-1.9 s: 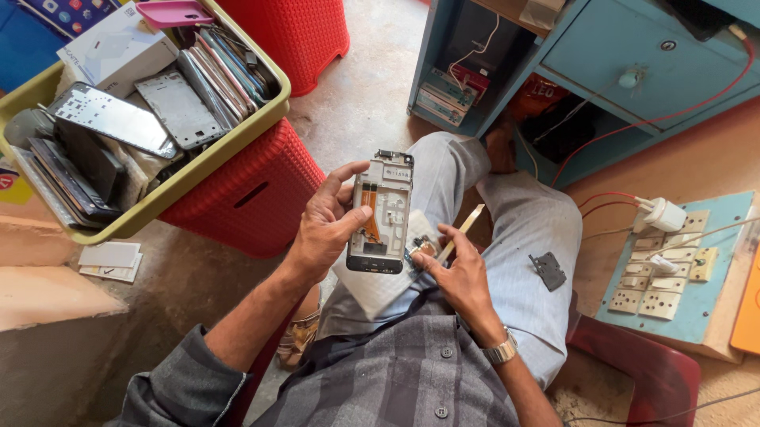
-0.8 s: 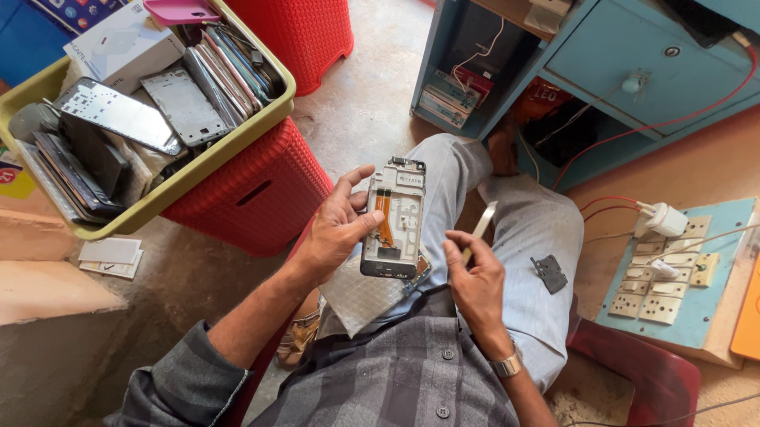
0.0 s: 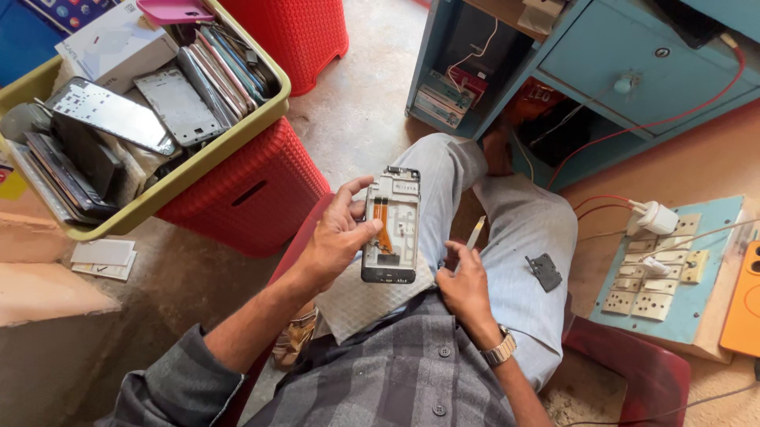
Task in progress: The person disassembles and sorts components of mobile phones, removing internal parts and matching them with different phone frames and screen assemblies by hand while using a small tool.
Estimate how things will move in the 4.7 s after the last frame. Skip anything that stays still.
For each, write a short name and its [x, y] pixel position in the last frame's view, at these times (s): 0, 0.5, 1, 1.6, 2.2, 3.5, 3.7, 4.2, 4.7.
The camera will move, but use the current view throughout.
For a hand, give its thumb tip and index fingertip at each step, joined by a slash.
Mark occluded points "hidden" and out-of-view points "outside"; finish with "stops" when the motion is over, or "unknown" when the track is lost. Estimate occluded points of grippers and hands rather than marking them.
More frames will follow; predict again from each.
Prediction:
phone frame with orange flex cable: [392, 227] [335, 207] [346, 228] [392, 237] [405, 241] [397, 236] [396, 236] [405, 236] [392, 233]
slim metal hand tool: [470, 243] [462, 230] [421, 228] [442, 227] [456, 226] [452, 229] [444, 233] [453, 225] [523, 214]
small phone circuit board: [420, 273] [422, 274] [387, 291] hidden hidden hidden hidden hidden [373, 293]
left hand: [379, 222]/[375, 179] [315, 203]/[317, 180] [327, 223]/[330, 201] [383, 235]/[383, 213] [394, 242]/[392, 218] [385, 237]/[380, 212] [386, 237]/[380, 213] [395, 242]/[388, 216] [380, 233]/[375, 208]
right hand: [445, 268]/[447, 243] [434, 262]/[430, 235] [391, 266]/[389, 238] [405, 256]/[408, 243] [419, 249]/[428, 247] [421, 249]/[425, 232] [410, 249]/[415, 233] [425, 241]/[432, 242] [494, 214]/[503, 205]

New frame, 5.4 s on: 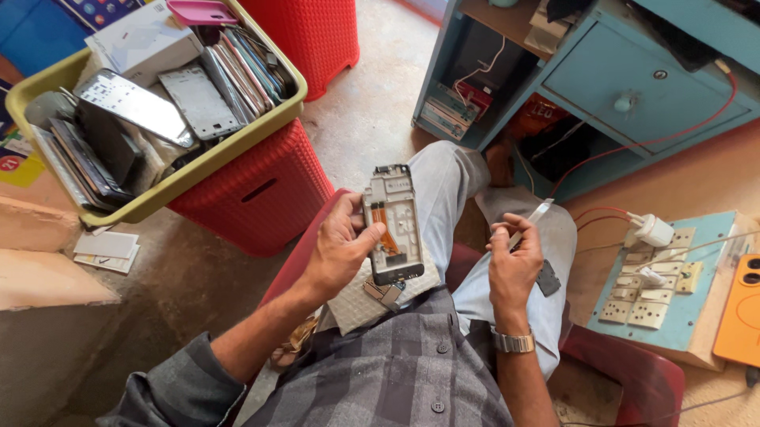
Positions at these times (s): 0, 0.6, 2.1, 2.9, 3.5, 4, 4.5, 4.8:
phone frame with orange flex cable: [394, 225] [407, 238] [399, 222] [401, 224] [408, 228] [416, 223] [378, 189] [378, 189]
slim metal hand tool: [526, 225] [450, 223] [541, 225] [522, 219] [463, 229] [466, 229] [424, 257] [413, 258]
left hand: [382, 225]/[380, 203] [398, 238]/[392, 211] [386, 221]/[385, 198] [388, 224]/[388, 198] [391, 227]/[394, 202] [398, 239]/[404, 213] [366, 208]/[364, 183] [366, 209]/[363, 183]
right hand: [499, 227]/[504, 217] [416, 240]/[425, 228] [507, 225]/[517, 216] [493, 231]/[494, 211] [433, 253]/[433, 228] [439, 246]/[438, 226] [393, 298]/[405, 271] [386, 309]/[404, 278]

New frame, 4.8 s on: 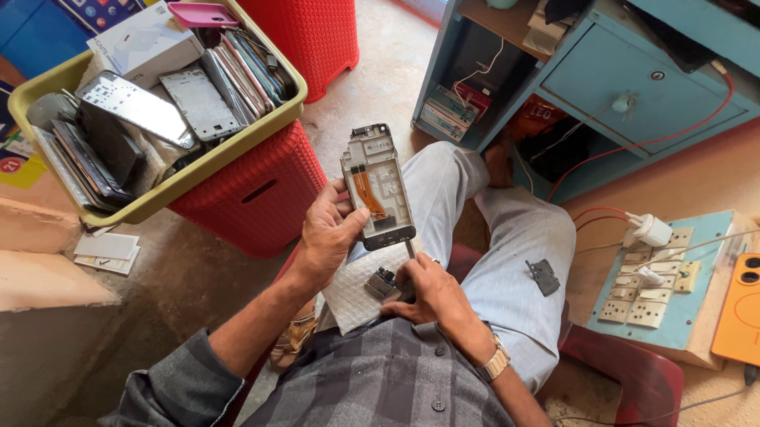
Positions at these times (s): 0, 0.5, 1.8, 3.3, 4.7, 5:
phone frame with orange flex cable: [379, 189] [380, 191] [399, 210] [391, 199] stops
slim metal hand tool: [413, 257] [458, 244] [405, 230] [401, 244] stops
small phone circuit board: [384, 283] [434, 264] [401, 282] stops
left hand: [366, 209]/[364, 183] [364, 204]/[367, 186] [375, 217]/[388, 206] [368, 207]/[379, 195] stops
right hand: [386, 308]/[404, 277] [439, 270]/[445, 262] [387, 256]/[386, 243] [407, 259]/[406, 241] [404, 253]/[407, 235] [403, 252]/[404, 233]

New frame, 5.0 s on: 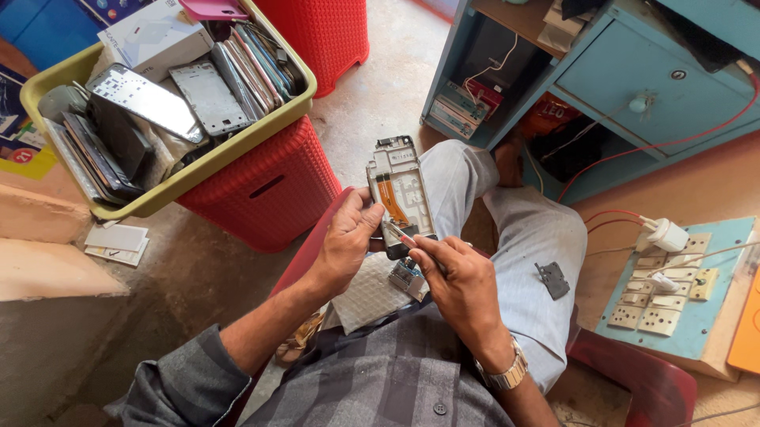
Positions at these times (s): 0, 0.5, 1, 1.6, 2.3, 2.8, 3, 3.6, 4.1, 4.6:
phone frame with orange flex cable: [401, 198] [403, 198] [409, 198] [407, 230] [404, 287] [419, 229] [425, 203] [447, 114] [413, 153] [407, 175]
slim metal hand tool: [410, 242] [422, 231] [397, 241] [533, 175] outside outside outside [547, 150] [457, 230] [470, 246]
small phone circuit board: [408, 279] [408, 279] [408, 279] [408, 279] [408, 279] [408, 279] [408, 279] [408, 279] [442, 225] [445, 249]
left hand: [377, 204]/[390, 197] [381, 205]/[392, 196] [390, 214]/[396, 203] [382, 233]/[393, 227] [352, 207]/[362, 203] [409, 236]/[417, 237] [420, 230]/[428, 232] [417, 119]/[432, 115] [389, 159]/[399, 151] [384, 178]/[395, 171]
right hand: [412, 251]/[413, 232] [425, 242]/[428, 234] [400, 250]/[403, 234] [521, 190]/[518, 201] [677, 11]/[667, 34] outside outside [526, 160]/[519, 159] [432, 257]/[449, 225] [451, 263]/[449, 256]

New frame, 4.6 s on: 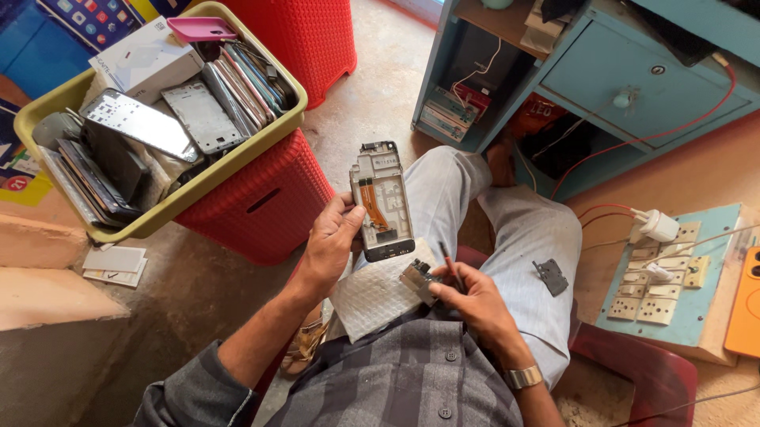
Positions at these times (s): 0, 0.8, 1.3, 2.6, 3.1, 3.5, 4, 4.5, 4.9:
phone frame with orange flex cable: [382, 203] [394, 223] [409, 238] [411, 239] [432, 265] stops
slim metal hand tool: [452, 268] [482, 266] [418, 275] [560, 272] [479, 232] [465, 222] [479, 220] [485, 226] [470, 234]
small phone circuit board: [422, 280] [442, 282] [425, 245] [416, 248] [433, 271] stops
black plastic phone cover plate: [550, 276] [550, 276] [550, 276] [546, 273] [468, 233] [452, 221] [449, 225] stops
left hand: [359, 207]/[370, 199] [371, 224]/[383, 222] [389, 242]/[402, 234] [386, 241]/[401, 235] [407, 264]/[421, 258] stops
right hand: [434, 287]/[432, 279] [459, 284]/[452, 273] [432, 265]/[430, 247] [536, 282]/[560, 269] [460, 254]/[472, 223] [450, 244]/[460, 207] [461, 234]/[458, 211] stops

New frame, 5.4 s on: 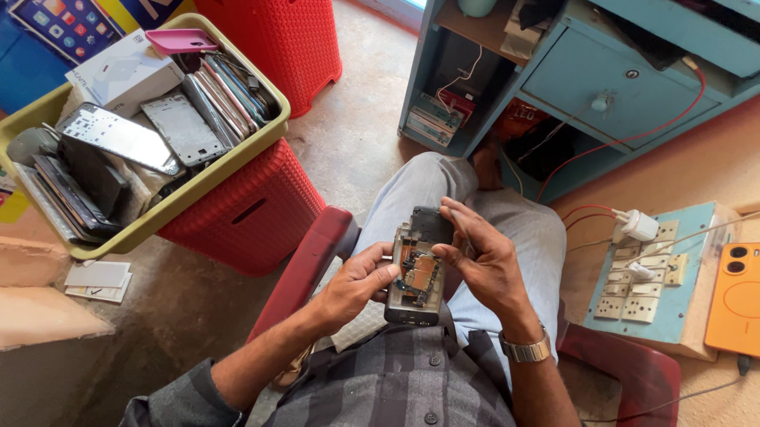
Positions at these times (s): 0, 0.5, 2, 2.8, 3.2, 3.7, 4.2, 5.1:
slim metal hand tool: [458, 231] [442, 228] [434, 229] [433, 229] [436, 232] [440, 228] [442, 229] [469, 221]
right hand: [434, 251]/[443, 209] [430, 250]/[446, 210] [426, 246]/[435, 213] [426, 248]/[430, 216] [427, 250]/[430, 219] [431, 249]/[437, 212] [431, 248]/[440, 208] [454, 234]/[445, 239]

